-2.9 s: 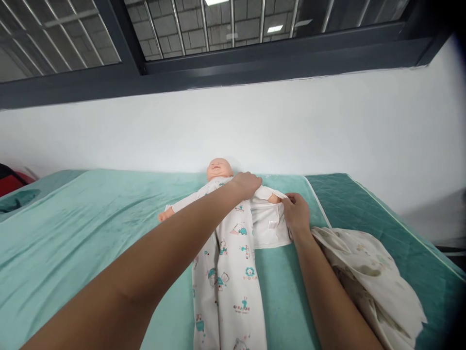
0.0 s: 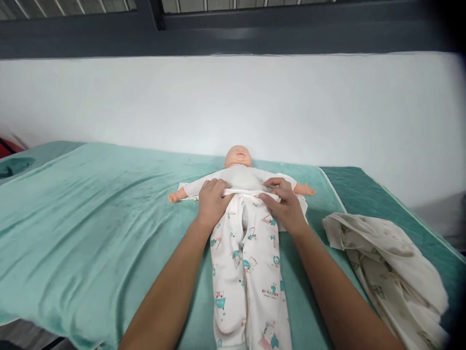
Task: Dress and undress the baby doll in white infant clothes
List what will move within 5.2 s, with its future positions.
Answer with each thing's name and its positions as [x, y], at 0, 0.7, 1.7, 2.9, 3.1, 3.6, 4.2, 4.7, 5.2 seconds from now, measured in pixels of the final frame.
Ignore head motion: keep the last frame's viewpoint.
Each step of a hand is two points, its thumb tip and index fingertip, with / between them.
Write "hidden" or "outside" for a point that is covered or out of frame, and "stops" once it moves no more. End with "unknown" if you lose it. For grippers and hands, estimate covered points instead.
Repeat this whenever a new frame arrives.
white baby pants with teal print: [246, 255] [254, 279] [253, 269] [266, 315] [269, 331] outside hidden hidden hidden
left hand: [232, 190]/[227, 194] [217, 207]/[218, 209] [228, 213]/[226, 213] [236, 262]/[229, 255] [235, 258]/[228, 251] [235, 270]/[230, 265] outside unknown
right hand: [261, 194]/[271, 205] [264, 216]/[270, 215] [264, 206]/[268, 209] [264, 239]/[267, 238] [268, 253]/[272, 256] [259, 315]/[270, 275] outside unknown

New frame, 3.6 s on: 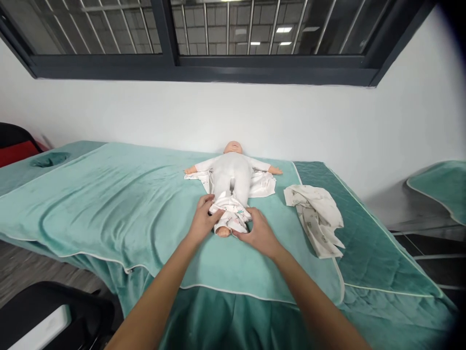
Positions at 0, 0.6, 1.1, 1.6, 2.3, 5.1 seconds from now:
white baby pants with teal print: [231, 214] [228, 245] [230, 252] [251, 226] [217, 197] [216, 208]
white baby shirt: [262, 184] [262, 184] [262, 184] [262, 184] [262, 184] [242, 211]
left hand: [222, 210]/[220, 210] [220, 240]/[213, 241] [222, 219]/[212, 206] [215, 191]/[205, 185] [218, 185]/[217, 181] [217, 188]/[214, 172]
right hand: [235, 231]/[242, 213] [246, 252]/[243, 236] [271, 238]/[271, 215] [286, 137]/[301, 161] [233, 131]/[230, 134] [216, 185]/[212, 192]

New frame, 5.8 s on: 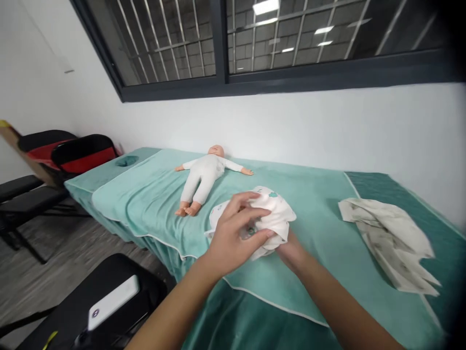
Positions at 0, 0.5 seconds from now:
white baby pants with teal print: [268, 212] [180, 245]
white baby shirt: [258, 243] [188, 279]
left hand: [266, 228]/[268, 213] [182, 248]/[171, 228]

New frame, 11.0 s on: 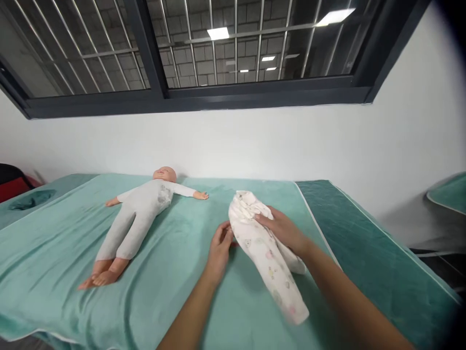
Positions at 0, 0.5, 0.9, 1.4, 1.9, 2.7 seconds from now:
cream printed baby shirt: [264, 248] [253, 254] [249, 250] [246, 252] [247, 261] [250, 270]
left hand: [231, 229]/[235, 224] [239, 231]/[234, 227] [222, 227]/[221, 236] [215, 228]/[220, 224] [219, 228]/[224, 221] [237, 238]/[232, 227]
right hand: [259, 216]/[254, 210] [243, 221]/[245, 203] [255, 216]/[255, 215] [261, 214]/[260, 210] [249, 224]/[251, 219] [269, 215]/[267, 209]

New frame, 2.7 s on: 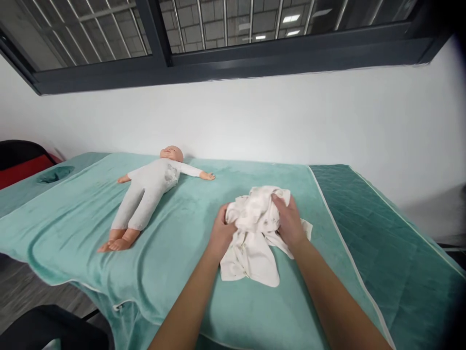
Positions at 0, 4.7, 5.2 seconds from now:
cream printed baby shirt: [251, 248] [247, 243] [228, 246]
cream baby pants: [260, 208] [410, 266] [410, 266]
left hand: [240, 217]/[236, 206] [220, 205]/[223, 210] [217, 207]/[211, 202]
right hand: [275, 196]/[273, 191] [238, 317]/[234, 319] [248, 202]/[249, 198]

